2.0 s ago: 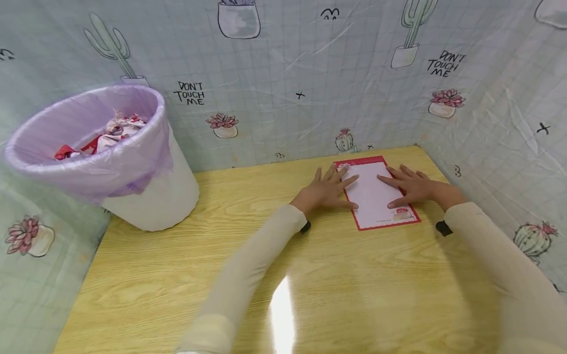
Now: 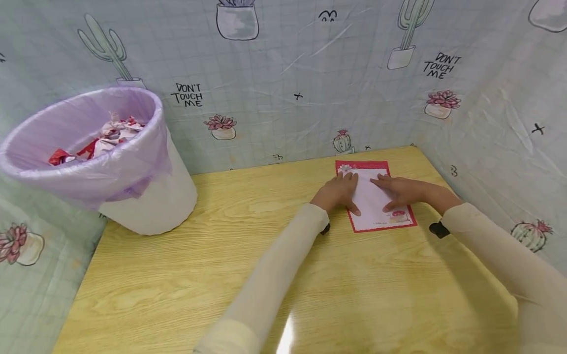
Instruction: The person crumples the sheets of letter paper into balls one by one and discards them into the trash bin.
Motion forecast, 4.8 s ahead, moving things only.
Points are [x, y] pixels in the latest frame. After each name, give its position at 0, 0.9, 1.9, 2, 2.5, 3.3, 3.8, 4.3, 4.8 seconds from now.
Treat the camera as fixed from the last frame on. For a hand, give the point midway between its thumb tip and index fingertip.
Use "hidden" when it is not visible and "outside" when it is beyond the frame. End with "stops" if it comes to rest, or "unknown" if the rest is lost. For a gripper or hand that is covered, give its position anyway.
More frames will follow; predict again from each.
red-bordered letter paper: [374, 197] [372, 195] [353, 184] [352, 181] [346, 169] [328, 168] [319, 163] [315, 163] [327, 151]
left hand: [359, 194] [361, 187] [342, 165] [341, 164] [336, 171] [316, 155] [312, 160] [306, 165] [306, 156]
right hand: [375, 196] [371, 196] [348, 178] [347, 176] [343, 169] [337, 169] [333, 167] [329, 169] [338, 159]

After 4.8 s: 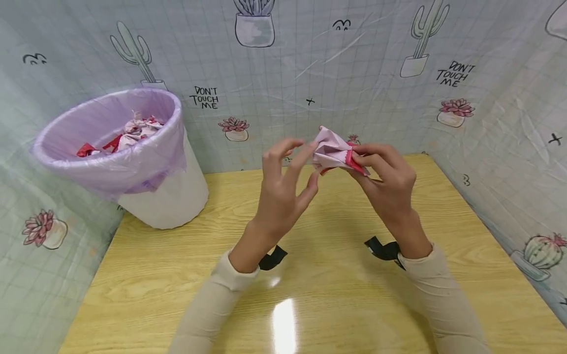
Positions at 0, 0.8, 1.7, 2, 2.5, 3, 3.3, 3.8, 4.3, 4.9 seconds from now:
red-bordered letter paper: [337, 152] [313, 163] [302, 160] [302, 160] [301, 154] [306, 154] [295, 149] [302, 158] [305, 155] [292, 154]
left hand: [316, 157] [309, 156] [289, 149] [282, 152] [283, 146] [289, 151] [278, 145] [291, 154] [301, 160] [293, 161]
right hand: [347, 162] [327, 173] [317, 163] [315, 157] [308, 160] [314, 157] [311, 160] [314, 162] [314, 152] [299, 154]

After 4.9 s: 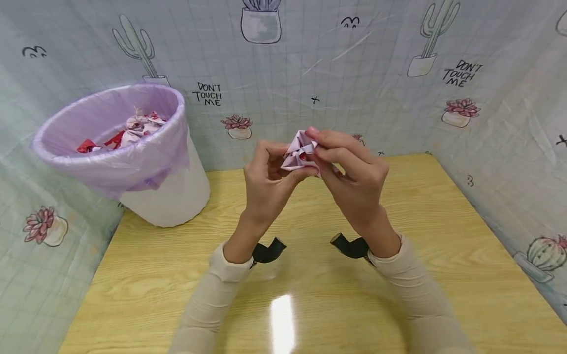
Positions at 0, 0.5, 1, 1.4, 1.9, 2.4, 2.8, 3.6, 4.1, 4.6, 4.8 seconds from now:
red-bordered letter paper: [301, 153] [294, 161] [297, 149] [302, 160] [301, 151] [301, 157] [301, 145] [308, 143] [319, 158] [318, 169] [315, 171]
left hand: [302, 160] [286, 157] [298, 154] [292, 161] [300, 159] [300, 147] [296, 141] [303, 146] [313, 155] [319, 164] [318, 168]
right hand: [309, 153] [298, 167] [306, 149] [308, 169] [306, 168] [305, 159] [304, 147] [310, 144] [320, 158] [324, 170] [323, 174]

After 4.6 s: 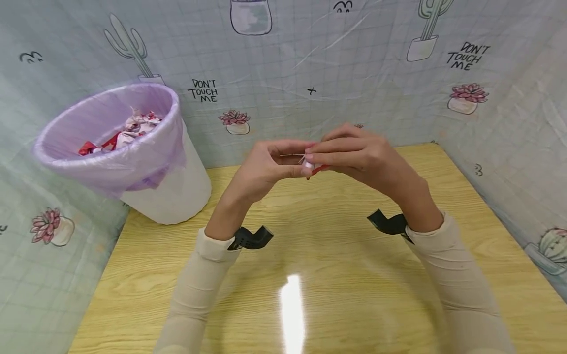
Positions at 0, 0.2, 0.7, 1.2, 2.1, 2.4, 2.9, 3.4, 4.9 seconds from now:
red-bordered letter paper: [311, 165] [308, 167] [306, 154] [296, 144] [288, 155] [297, 152] [296, 167] [290, 173] [294, 155]
left hand: [312, 159] [311, 164] [309, 153] [294, 146] [292, 155] [287, 151] [287, 167] [273, 159] [283, 161]
right hand: [316, 166] [315, 170] [311, 150] [301, 143] [290, 156] [301, 155] [302, 168] [289, 170] [293, 157]

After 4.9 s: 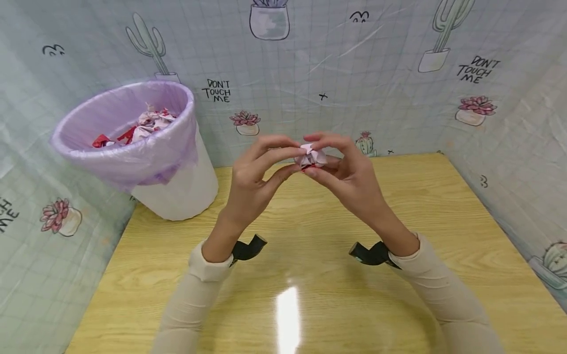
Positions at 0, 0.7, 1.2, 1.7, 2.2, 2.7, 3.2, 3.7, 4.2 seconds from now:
red-bordered letter paper: [311, 156] [321, 160] [322, 160] [317, 164] [318, 163] [325, 147] [313, 123] [294, 104] [271, 94]
left hand: [299, 162] [231, 154] [93, 118] [47, 130] unknown
right hand: [310, 158] [319, 163] [321, 162] [316, 168] [317, 167] [324, 151] [314, 124] [294, 105] [267, 95]

